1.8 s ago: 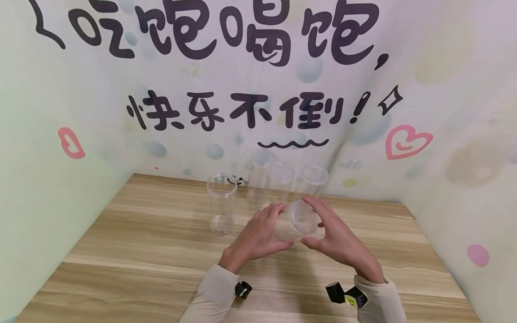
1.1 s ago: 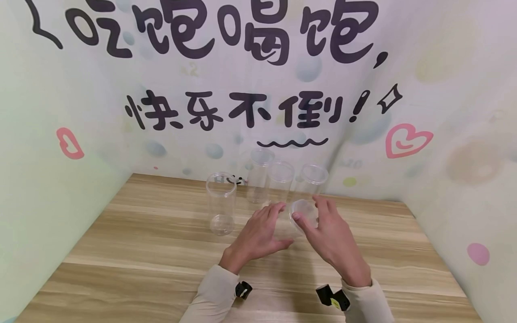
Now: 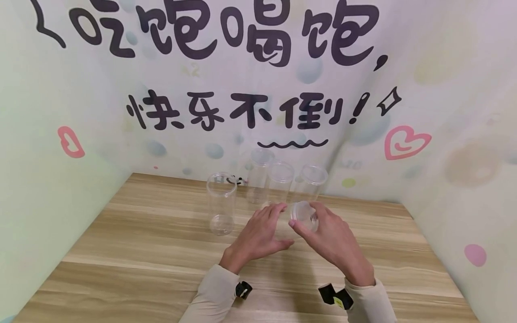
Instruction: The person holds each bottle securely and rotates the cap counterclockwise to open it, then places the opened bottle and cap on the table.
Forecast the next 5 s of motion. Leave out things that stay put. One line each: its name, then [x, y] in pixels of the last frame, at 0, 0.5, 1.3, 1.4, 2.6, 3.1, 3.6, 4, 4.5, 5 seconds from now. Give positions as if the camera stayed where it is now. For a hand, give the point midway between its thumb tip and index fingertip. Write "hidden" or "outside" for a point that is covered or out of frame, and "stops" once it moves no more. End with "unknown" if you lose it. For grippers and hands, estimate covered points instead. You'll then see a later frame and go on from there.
clear plastic jar: [284, 227] [283, 227] [284, 226] [284, 225] [278, 217] [273, 212] [268, 209] [263, 207] [260, 206] [258, 205]
clear round screw lid: [304, 216] [305, 216] [305, 216] [307, 216] [317, 215] [318, 217] [321, 218] [324, 219] [329, 222] [334, 224]
left hand: [289, 224] [289, 223] [288, 223] [287, 222] [282, 215] [276, 208] [268, 202] [265, 199] [260, 197] [256, 196]
right hand: [299, 212] [299, 211] [301, 211] [302, 211] [308, 211] [309, 213] [313, 215] [317, 217] [322, 220] [328, 222]

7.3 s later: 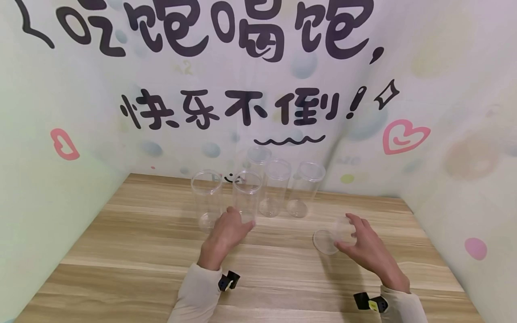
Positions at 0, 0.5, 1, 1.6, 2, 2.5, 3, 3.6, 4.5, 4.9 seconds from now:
clear round screw lid: [346, 231] [346, 235] [347, 236] [348, 238] stops
clear plastic jar: [275, 188] [275, 188] [275, 188] [275, 188] [275, 188] [275, 188] [277, 189] [279, 195] [280, 203] [280, 205]
clear round screw lid: [278, 169] [278, 169] [278, 169] [278, 169] [278, 169] [278, 169] [279, 170] [282, 177] [284, 183] [284, 183]
left hand: [243, 218] [264, 232] [277, 210] [275, 199] [277, 191] [275, 185] [275, 185] [277, 189] [281, 197] [281, 199]
right hand: [339, 228] [339, 231] [340, 233] [342, 234] [342, 237] stops

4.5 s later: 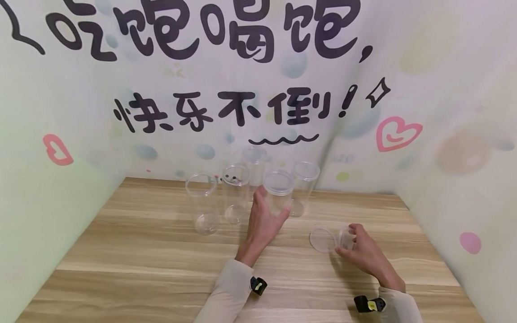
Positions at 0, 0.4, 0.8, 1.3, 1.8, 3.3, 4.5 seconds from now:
clear round screw lid: [279, 182] [279, 182] [277, 181] [275, 179] [273, 178] [271, 179] [289, 194]
right hand: [342, 237] [341, 236] [340, 237] [343, 237] [346, 242] [344, 231] [296, 203]

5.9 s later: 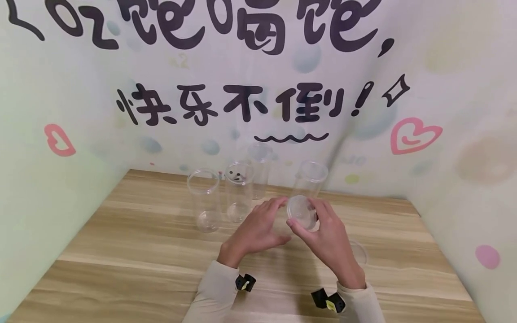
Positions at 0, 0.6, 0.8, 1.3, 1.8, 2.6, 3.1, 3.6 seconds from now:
right hand: [297, 210] [298, 210] [299, 211] [300, 213] [301, 215] [311, 202] [303, 210] [301, 210]

